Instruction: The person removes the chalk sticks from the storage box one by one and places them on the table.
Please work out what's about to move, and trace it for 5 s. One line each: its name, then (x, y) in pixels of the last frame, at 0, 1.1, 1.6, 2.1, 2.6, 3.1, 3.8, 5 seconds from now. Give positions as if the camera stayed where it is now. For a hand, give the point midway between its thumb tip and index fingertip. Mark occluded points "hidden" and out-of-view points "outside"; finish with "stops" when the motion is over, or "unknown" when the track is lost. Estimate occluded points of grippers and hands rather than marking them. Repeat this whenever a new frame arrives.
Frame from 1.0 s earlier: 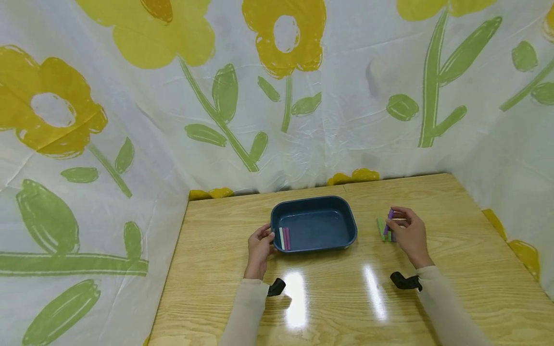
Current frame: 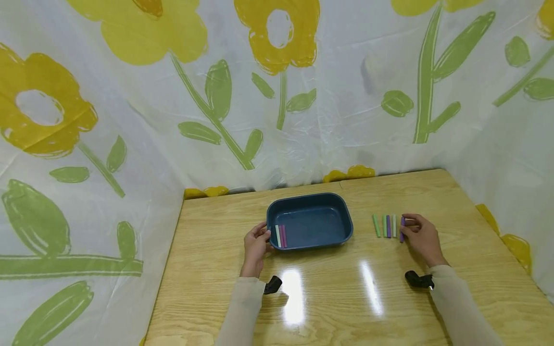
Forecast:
pink chalk stick: (284, 235) (284, 235) (284, 235) (284, 235) (284, 235) (284, 235) (285, 234) (289, 225)
right hand: (402, 222) (370, 210) (333, 212) (307, 219) (288, 220) (281, 224) (282, 233) (287, 222)

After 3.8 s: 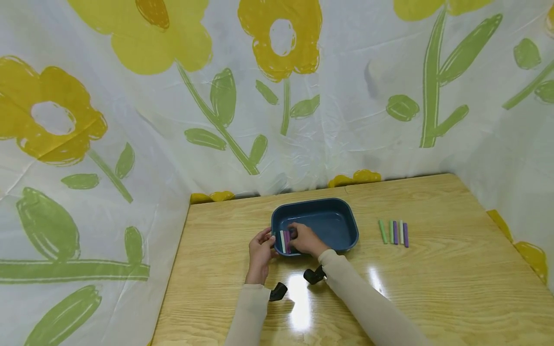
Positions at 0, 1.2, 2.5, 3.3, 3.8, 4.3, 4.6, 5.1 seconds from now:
pink chalk stick: (289, 239) (293, 230) (376, 222) (408, 228) (414, 231) (413, 231) stops
right hand: (286, 238) (292, 227) (376, 217) (409, 223) (413, 227) (412, 226) (413, 226) (398, 217)

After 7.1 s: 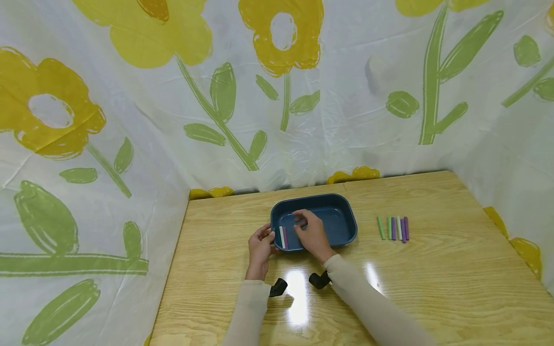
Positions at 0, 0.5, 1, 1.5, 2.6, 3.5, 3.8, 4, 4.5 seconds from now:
pink chalk stick: (286, 237) (286, 237) (286, 237) (285, 236) (291, 226) (350, 218) (372, 218) (385, 220) (411, 226)
right hand: (291, 220) (281, 225) (283, 232) (281, 235) (287, 222) (350, 210) (372, 210) (386, 211) (411, 216)

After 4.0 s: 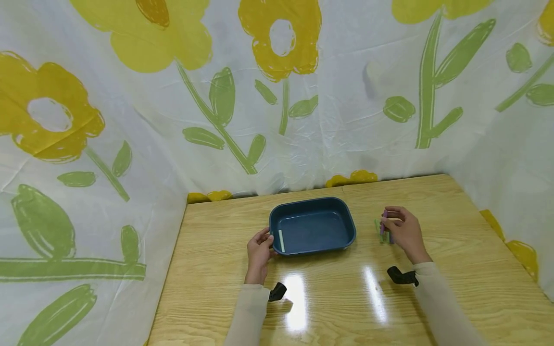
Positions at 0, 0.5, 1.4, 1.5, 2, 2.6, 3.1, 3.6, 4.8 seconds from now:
pink chalk stick: (383, 223) (408, 229) (413, 232) (413, 232) (414, 233) (408, 232) stops
right hand: (384, 214) (409, 219) (413, 224) (413, 224) (413, 224) (412, 223) (402, 215) (371, 210) (299, 223)

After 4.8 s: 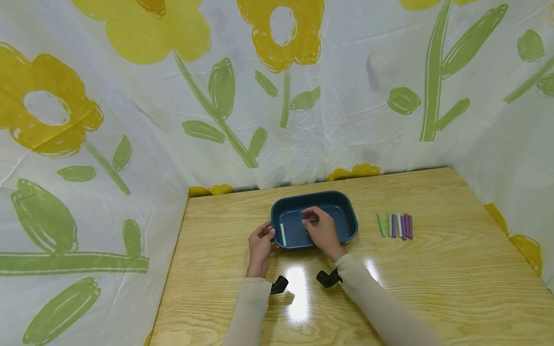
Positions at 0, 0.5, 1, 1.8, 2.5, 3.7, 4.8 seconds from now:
white chalk stick: (283, 235) (283, 235) (283, 234) (283, 233) (290, 223) (361, 213) (417, 219)
right hand: (301, 218) (281, 220) (280, 227) (279, 235) (287, 218) (361, 207) (418, 213)

